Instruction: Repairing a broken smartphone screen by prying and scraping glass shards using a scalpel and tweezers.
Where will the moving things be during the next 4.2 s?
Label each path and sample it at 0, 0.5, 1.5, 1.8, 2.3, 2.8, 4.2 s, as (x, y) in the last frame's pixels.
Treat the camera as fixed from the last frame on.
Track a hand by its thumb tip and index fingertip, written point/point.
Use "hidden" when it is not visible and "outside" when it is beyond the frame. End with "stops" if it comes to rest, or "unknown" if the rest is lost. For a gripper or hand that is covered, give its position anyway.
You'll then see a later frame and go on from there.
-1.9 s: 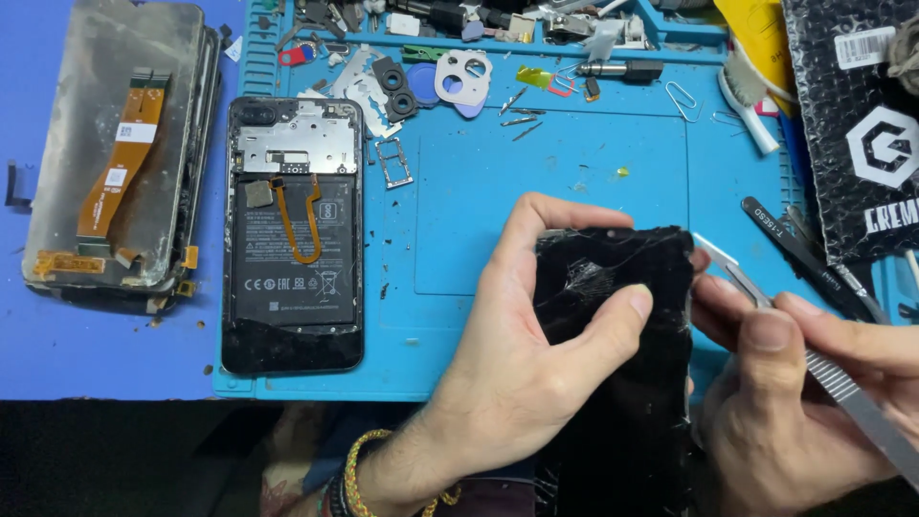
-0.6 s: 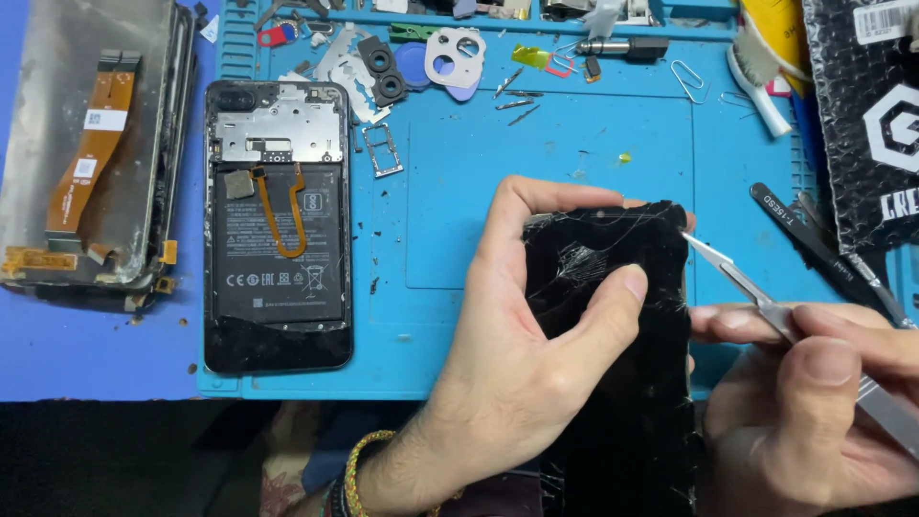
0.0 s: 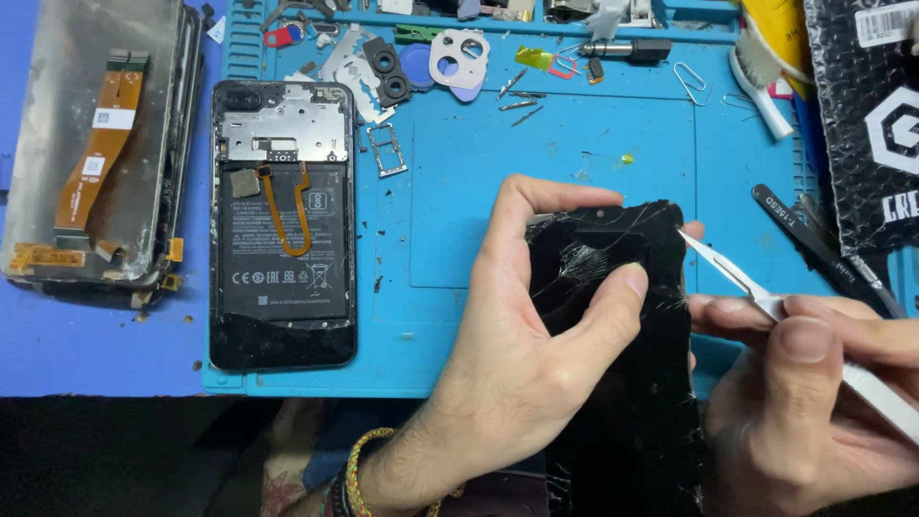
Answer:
cracked black phone screen: (617, 362) (618, 367) (620, 372) (619, 369) (616, 371) (621, 383) (630, 378)
metal scalpel: (816, 342) (810, 350) (826, 342) (802, 360) (820, 342) (846, 333) (890, 276)
left hand: (647, 272)/(616, 215) (638, 273)/(614, 212) (651, 279)/(618, 216) (637, 273)/(612, 206) (640, 272)/(613, 215) (650, 282)/(632, 214) (670, 280)/(637, 222)
right hand: (818, 303)/(810, 323) (783, 294)/(793, 316) (826, 299)/(813, 308) (767, 299)/(784, 313) (800, 280)/(799, 303) (792, 271)/(773, 271) outside/(870, 246)

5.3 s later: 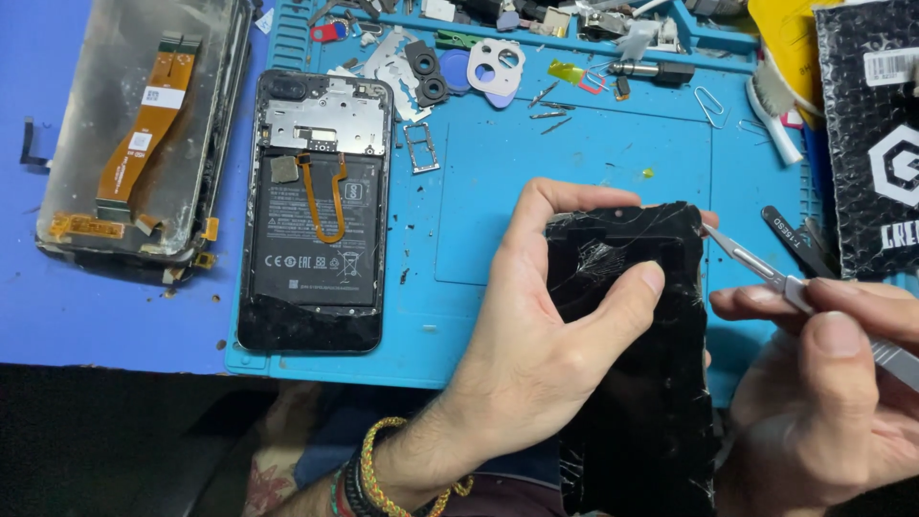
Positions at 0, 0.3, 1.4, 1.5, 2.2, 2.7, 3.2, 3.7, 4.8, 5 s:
cracked black phone screen: (632, 362) (630, 361) (630, 371) (630, 371) (630, 372) (625, 369) (629, 366) (632, 372) (645, 384) (646, 385)
metal scalpel: (833, 322) (831, 324) (820, 331) (819, 332) (800, 341) (804, 346) (792, 357) (800, 354) (805, 295) (805, 302)
left hand: (660, 272)/(631, 214) (656, 268)/(627, 215) (660, 281)/(644, 203) (662, 281)/(646, 204) (663, 274)/(634, 190) (654, 264)/(614, 184) (651, 265)/(621, 183) (663, 278)/(637, 191) (692, 309)/(670, 208) (696, 309)/(673, 208)
right hand: (836, 327)/(823, 291) (824, 324)/(818, 296) (793, 313)/(799, 294) (791, 314)/(801, 296) (766, 314)/(782, 295) (766, 320)/(780, 300) (749, 312)/(760, 294) (756, 314)/(768, 301) (744, 256)/(739, 248) (741, 258)/(739, 253)

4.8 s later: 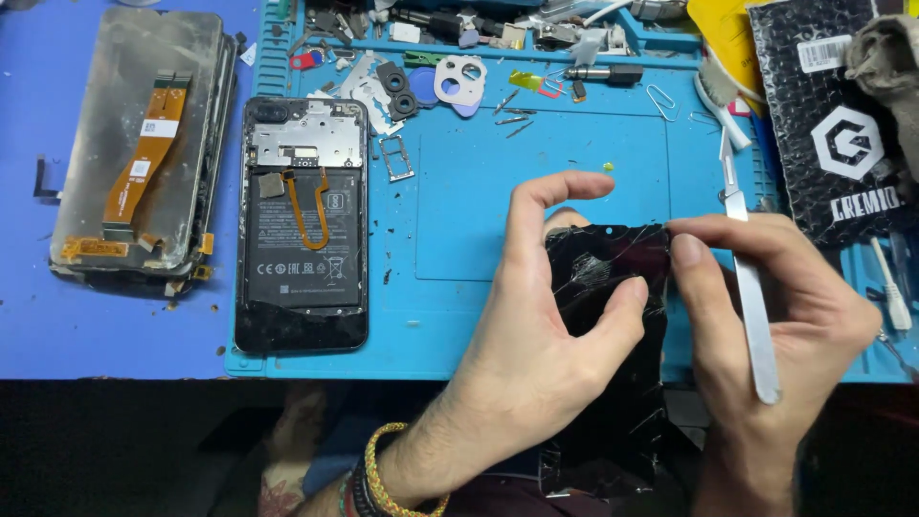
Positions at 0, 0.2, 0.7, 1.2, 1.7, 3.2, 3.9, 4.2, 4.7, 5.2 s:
cracked black phone screen: (607, 359) (608, 359) (608, 356) (599, 345) (599, 345) (599, 331) (599, 333) (600, 335) (599, 346) (602, 356)
metal scalpel: (747, 266) (747, 272) (756, 272) (762, 263) (837, 246) (795, 260) (793, 263) (793, 264) (784, 257) (793, 258)
left hand: (637, 283)/(609, 194) (641, 283)/(612, 194) (641, 279)/(609, 193) (632, 261)/(589, 185) (639, 262)/(602, 187) (639, 265)/(612, 190) (635, 270)/(607, 184) (635, 270)/(609, 185) (644, 290)/(617, 171) (654, 306)/(633, 161)
right hand: (690, 235)/(686, 228) (687, 237)/(686, 232) (701, 230)/(707, 243) (687, 228)/(704, 237) (885, 283)/(858, 194) (851, 277)/(804, 245) (847, 274)/(796, 251) (847, 278)/(796, 256) (847, 253)/(794, 247) (854, 237)/(800, 251)

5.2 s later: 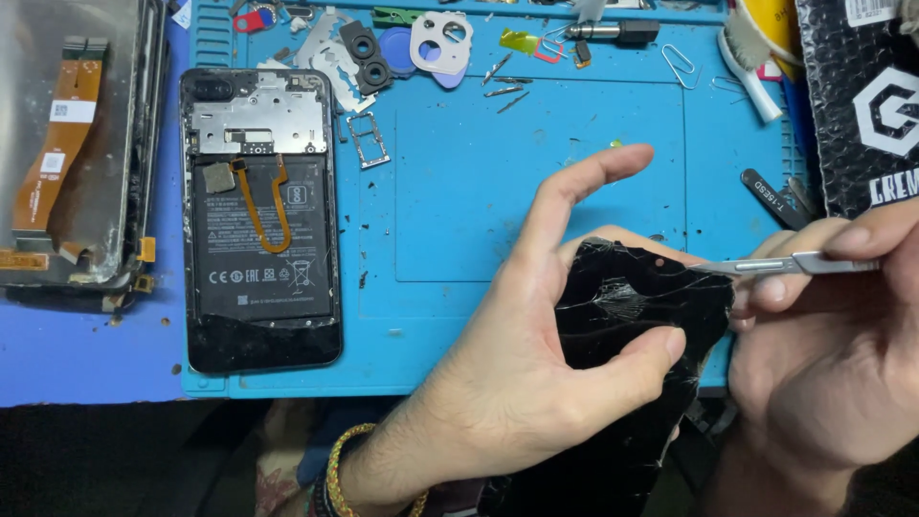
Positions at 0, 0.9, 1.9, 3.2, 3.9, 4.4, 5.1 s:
cracked black phone screen: (610, 393) (617, 400) (615, 404) (618, 415) stops
left hand: (675, 336)/(651, 150) (684, 349)/(678, 192) (661, 292)/(655, 244) (682, 311)/(671, 278) (690, 319)/(666, 294) stops
right hand: (916, 240)/(846, 255) (915, 221)/(827, 242) (894, 226)/(816, 256) (908, 242)/(822, 251) (916, 256)/(834, 261) (911, 255)/(836, 265) (899, 245)/(817, 258)

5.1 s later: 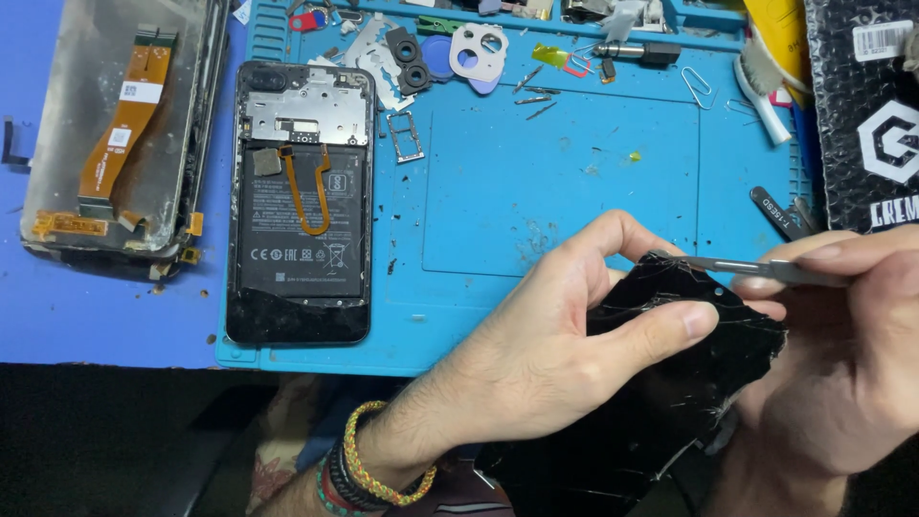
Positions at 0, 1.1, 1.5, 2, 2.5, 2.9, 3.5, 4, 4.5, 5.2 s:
cracked black phone screen: (633, 404) (632, 405) (634, 387) (634, 385) (636, 386) (638, 387) (746, 272) (539, 249) (559, 235) (565, 221)
metal scalpel: (824, 277) (866, 254) (812, 293) (819, 276) (876, 250) (780, 282) outside (772, 300) (885, 252) (842, 270)
left hand: (704, 312)/(683, 291) (694, 319)/(688, 247) (686, 336)/(659, 180) (689, 347)/(656, 178) (692, 351)/(668, 179) (700, 361)/(682, 177) outside/(747, 205) (657, 256)/(644, 167) (677, 259)/(586, 137) (669, 232)/(645, 160)
right hand: (900, 259)/(823, 270) outside/(873, 245) outside/(820, 308) outside/(809, 276) outside/(861, 238) (715, 261)/(728, 235) (893, 233)/outside (726, 269)/(713, 248) outside/(894, 199) outside/(861, 255)

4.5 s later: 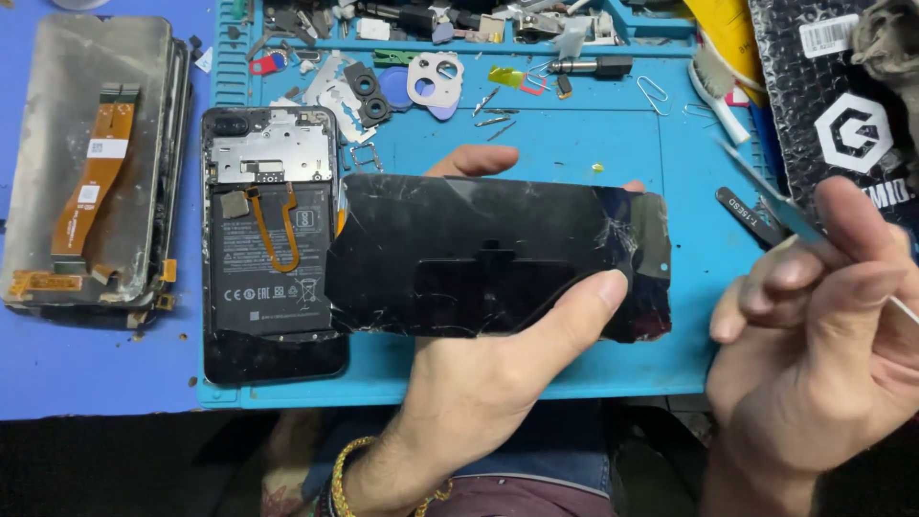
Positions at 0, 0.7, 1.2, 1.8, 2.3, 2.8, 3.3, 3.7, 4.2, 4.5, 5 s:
cracked black phone screen: (500, 258) (505, 244) (506, 246) (507, 248) (505, 249) (504, 250) (500, 251) (499, 252) (477, 247) (455, 243) (452, 246)
metal scalpel: (830, 247) (797, 266) (799, 263) (797, 267) (798, 266) (806, 266) (828, 254) (827, 244) (694, 386) (745, 317) (711, 326)
left hand: (610, 275)/(518, 162) (599, 249)/(580, 179) (607, 253)/(586, 179) (609, 258)/(584, 169) (602, 255)/(583, 174) (603, 266)/(588, 179) (604, 262)/(586, 180) (638, 276)/(584, 179) (522, 204)/(526, 138) (534, 222)/(502, 152) (523, 212)/(502, 147)
right hand: (877, 270)/(837, 194) (881, 283)/(815, 249) (883, 280)/(813, 245) (890, 277)/(807, 253) (887, 265)/(806, 252) (894, 246)/(817, 255) (910, 247)/(838, 238) (874, 254)/(825, 225) (637, 347)/(625, 318) (711, 266)/(693, 230) (673, 272)/(665, 239)

